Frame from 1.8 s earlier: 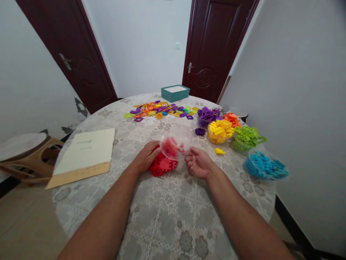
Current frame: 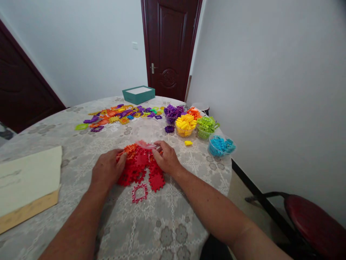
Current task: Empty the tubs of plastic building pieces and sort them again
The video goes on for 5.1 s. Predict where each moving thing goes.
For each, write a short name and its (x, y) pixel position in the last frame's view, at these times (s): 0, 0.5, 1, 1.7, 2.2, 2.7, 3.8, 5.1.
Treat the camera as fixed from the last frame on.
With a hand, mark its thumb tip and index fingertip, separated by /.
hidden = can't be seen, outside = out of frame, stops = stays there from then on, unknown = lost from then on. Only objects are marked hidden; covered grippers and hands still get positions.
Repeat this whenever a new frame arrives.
clear plastic tub: (148, 144) (136, 149) (74, 155) (39, 168) (37, 171) (35, 175) stops
clear plastic tub: (221, 147) (221, 147) (221, 147) (221, 147) (221, 147) (221, 148) (208, 146) (131, 157)
bunch of red building pieces: (142, 168) (140, 172) (140, 172) (140, 172) (140, 172) (140, 172) (142, 168) (160, 176)
bunch of blue building pieces: (221, 147) (221, 147) (221, 147) (221, 147) (221, 147) (221, 147) (208, 145) (128, 160)
left hand: (126, 153)/(126, 151) (128, 153)/(125, 143) (73, 154)/(55, 155) (49, 160)/(13, 172) unknown
right hand: (155, 150)/(154, 145) (150, 161)/(145, 152) (148, 165)/(140, 155) (149, 163)/(143, 160) (180, 155)/(174, 148) (223, 155)/(222, 149) (211, 160)/(211, 159) (144, 155)/(144, 155)

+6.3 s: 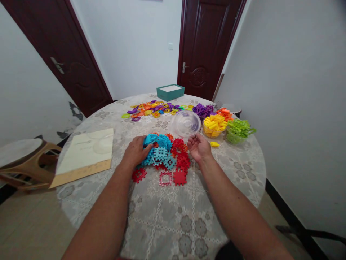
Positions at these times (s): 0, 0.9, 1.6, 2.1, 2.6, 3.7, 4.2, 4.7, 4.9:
clear plastic tub: (186, 125) (189, 124) (194, 120) (252, 149) (271, 159) (261, 154) stops
bunch of blue building pieces: (158, 150) (169, 148) stops
yellow ridged building piece: (215, 144) (215, 144) (215, 144) (215, 144) (215, 144) (203, 144) (171, 154) stops
left hand: (153, 145)/(148, 137) (162, 150)/(160, 144) (172, 163)/(174, 153) (159, 149)/(159, 143) unknown
right hand: (195, 134)/(196, 134) (199, 132)/(199, 133) (209, 128)/(207, 130) (259, 167)/(259, 163) (270, 166)/(268, 165) (204, 145)/(203, 146) (201, 134)/(199, 129) (215, 133)/(217, 131) (215, 133)/(217, 131)

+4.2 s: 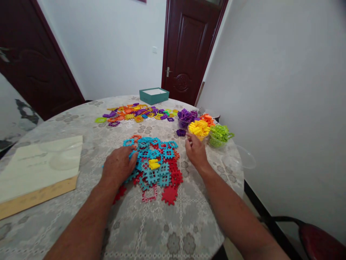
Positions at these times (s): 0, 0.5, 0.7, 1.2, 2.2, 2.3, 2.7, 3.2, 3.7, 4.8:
clear plastic tub: (198, 132) (197, 133) (198, 133) (196, 135) (142, 158) (133, 166) (137, 159) (148, 147) (150, 146) (197, 129)
bunch of yellow building pieces: (199, 129) (198, 130) (198, 129) (196, 131) (142, 154) (134, 162) (137, 159) (144, 156) (146, 158) (140, 155)
left hand: (136, 153)/(134, 149) (137, 153)/(135, 148) (137, 153)/(135, 149) (137, 154)/(135, 149) (125, 142)/(131, 139) unknown
right hand: (187, 141)/(185, 135) (200, 139)/(202, 137) (200, 138)/(201, 137) (197, 140)/(198, 139) (153, 164)/(156, 165) (149, 165)/(153, 166) (156, 155)/(154, 160) (163, 153)/(158, 158) (165, 153)/(162, 155) (200, 140)/(201, 139)

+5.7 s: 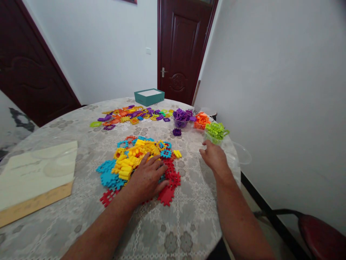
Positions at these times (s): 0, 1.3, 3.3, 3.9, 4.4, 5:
clear plastic tub: (211, 143) (201, 148) (81, 182) stops
left hand: (167, 181)/(169, 171) (167, 173)/(169, 168) stops
right hand: (202, 150)/(203, 145) (207, 150)/(207, 146) (142, 159)/(139, 149) (206, 152)/(207, 143) (203, 140)/(208, 133) (204, 139)/(208, 136)

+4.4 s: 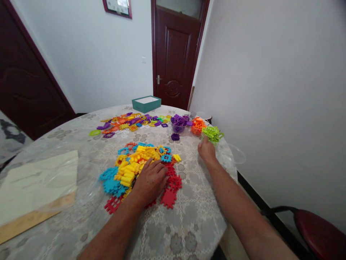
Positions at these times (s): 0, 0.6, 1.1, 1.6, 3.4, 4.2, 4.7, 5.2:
clear plastic tub: (211, 137) (211, 138) (195, 143) (190, 149) (139, 156) (162, 141) (160, 134) (146, 151)
bunch of green building pieces: (212, 134) (211, 134) (195, 139) (190, 145) (140, 157) (150, 153) (144, 154) (143, 156)
left hand: (167, 177)/(168, 174) (168, 178)/(169, 176) (168, 178)/(170, 174) (166, 174)/(168, 171) (114, 153)/(126, 147) (135, 158)/(137, 152) (141, 159)/(139, 153) (118, 152)/(131, 143)
right hand: (201, 144)/(205, 137) (202, 142)/(205, 139) (189, 151)/(191, 147) (189, 160)/(189, 156) (156, 159)/(154, 162) (167, 151)/(169, 151) (170, 145)/(168, 148) (167, 151)/(163, 151)

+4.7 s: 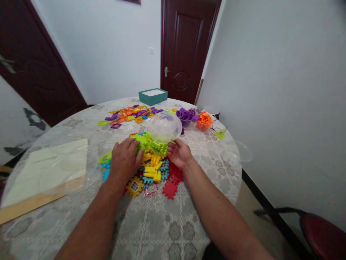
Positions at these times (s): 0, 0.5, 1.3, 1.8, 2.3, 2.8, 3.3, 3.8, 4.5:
clear plastic tub: (164, 127) (148, 143) (148, 148) (141, 142) (142, 135) (137, 134) (141, 136) (140, 138) (138, 137)
flat green building piece: (220, 135) (220, 135) (220, 135) (220, 135) (220, 135) (220, 134) (220, 133) (221, 132) (206, 132)
left hand: (145, 150)/(143, 144) (123, 141)/(136, 134) (138, 144)/(138, 134) unknown
right hand: (175, 138)/(172, 141) (171, 143)/(167, 144) (167, 154)/(161, 148) (154, 148)/(151, 149) (159, 141)/(157, 146) (202, 134)/(203, 130) (208, 139)/(206, 139) (218, 129)/(218, 126) (211, 131)/(209, 131)

